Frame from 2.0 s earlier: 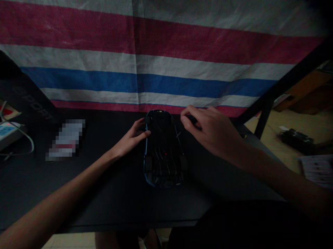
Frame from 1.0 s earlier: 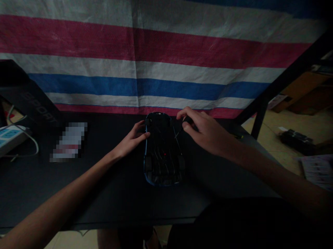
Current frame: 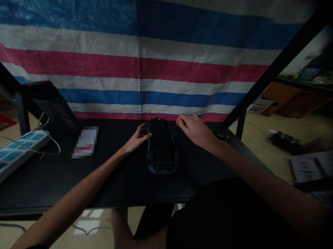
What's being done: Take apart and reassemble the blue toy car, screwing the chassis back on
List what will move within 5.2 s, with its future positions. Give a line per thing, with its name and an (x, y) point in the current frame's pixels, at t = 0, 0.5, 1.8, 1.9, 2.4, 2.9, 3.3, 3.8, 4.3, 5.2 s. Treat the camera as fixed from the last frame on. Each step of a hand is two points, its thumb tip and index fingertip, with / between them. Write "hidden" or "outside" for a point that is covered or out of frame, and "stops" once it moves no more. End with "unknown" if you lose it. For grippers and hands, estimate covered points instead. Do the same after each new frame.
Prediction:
dark-handled screwdriver: (181, 126) (181, 125) (179, 125) (179, 124) (177, 122) (173, 122) (175, 121) (177, 123) (180, 123) (183, 123)
right hand: (179, 120)/(178, 125) (180, 122)/(177, 123) (177, 122)/(176, 124) (177, 123)/(175, 122) (174, 122)/(173, 119) (171, 122)/(169, 120) (174, 120)/(172, 120) (174, 120)/(171, 121) (178, 118)/(175, 119) (181, 120)/(177, 119)

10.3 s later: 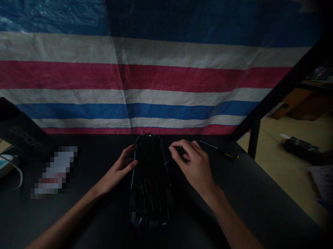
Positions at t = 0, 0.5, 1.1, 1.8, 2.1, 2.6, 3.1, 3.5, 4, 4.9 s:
dark-handled screwdriver: (178, 153) (176, 153) (177, 152) (175, 151) (176, 152) (175, 153) (176, 152) (176, 152) (180, 152) (169, 155)
left hand: (136, 160)/(136, 146) (137, 160)/(136, 145) (165, 171)/(166, 164) (165, 171)/(166, 165) (166, 171)/(165, 166) (165, 170)/(165, 165) (165, 170)/(165, 164) (166, 171)/(165, 165) (165, 171)/(165, 167) (165, 165)/(163, 162)
right hand: (172, 150)/(171, 149) (174, 150)/(170, 148) (172, 151)/(171, 150) (173, 150)/(170, 140) (174, 150)/(169, 141) (172, 150)/(168, 147) (171, 151)/(168, 142) (171, 147)/(172, 138) (180, 144)/(176, 134) (168, 155)/(161, 147)

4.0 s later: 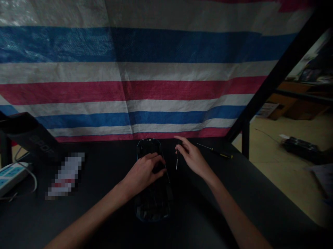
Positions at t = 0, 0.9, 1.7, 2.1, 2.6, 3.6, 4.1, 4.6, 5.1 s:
dark-handled screwdriver: (178, 154) (169, 157) (168, 156) (168, 156) (168, 157) (180, 152) (176, 155) stops
right hand: (177, 146)/(174, 138) (167, 158)/(161, 151) (168, 158)/(161, 151) (167, 158)/(161, 151) (167, 158)/(161, 151) (178, 148)/(178, 150) (175, 152)/(175, 153) (176, 152)/(176, 153) (174, 152)/(172, 151)

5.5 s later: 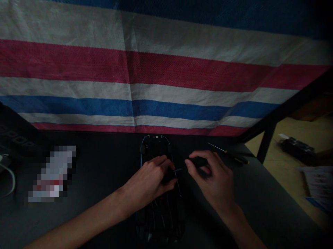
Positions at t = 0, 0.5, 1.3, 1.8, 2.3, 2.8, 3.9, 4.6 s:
dark-handled screwdriver: (191, 165) (191, 164) (193, 165) (192, 161) (192, 163) (193, 164) (191, 165) (190, 159)
right hand: (189, 161)/(189, 159) (188, 165)/(185, 155) (191, 161)/(188, 158) (188, 163)/(186, 156) (190, 161)/(186, 154) (193, 164)/(185, 154) (191, 163)/(186, 159) (190, 161)/(191, 149)

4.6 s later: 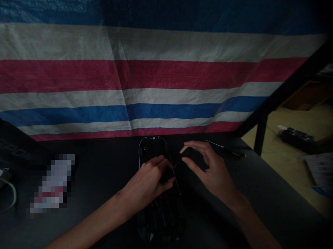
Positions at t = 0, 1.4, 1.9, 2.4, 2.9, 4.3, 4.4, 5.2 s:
dark-handled screwdriver: (185, 156) (175, 156) (175, 155) (175, 156) (176, 154) (179, 153) (156, 164) (136, 163)
left hand: (174, 180)/(174, 172) (173, 173)/(170, 170) (170, 173)/(170, 172) (167, 170)/(166, 177) (171, 167)/(172, 167) (142, 167)/(139, 146) (143, 170)/(142, 148) (142, 171)/(141, 149)
right hand: (185, 159)/(185, 147) (176, 157)/(170, 149) (175, 157)/(170, 150) (175, 158)/(170, 150) (176, 157)/(171, 148) (176, 148)/(178, 150) (153, 164)/(155, 164) (133, 168)/(131, 167)

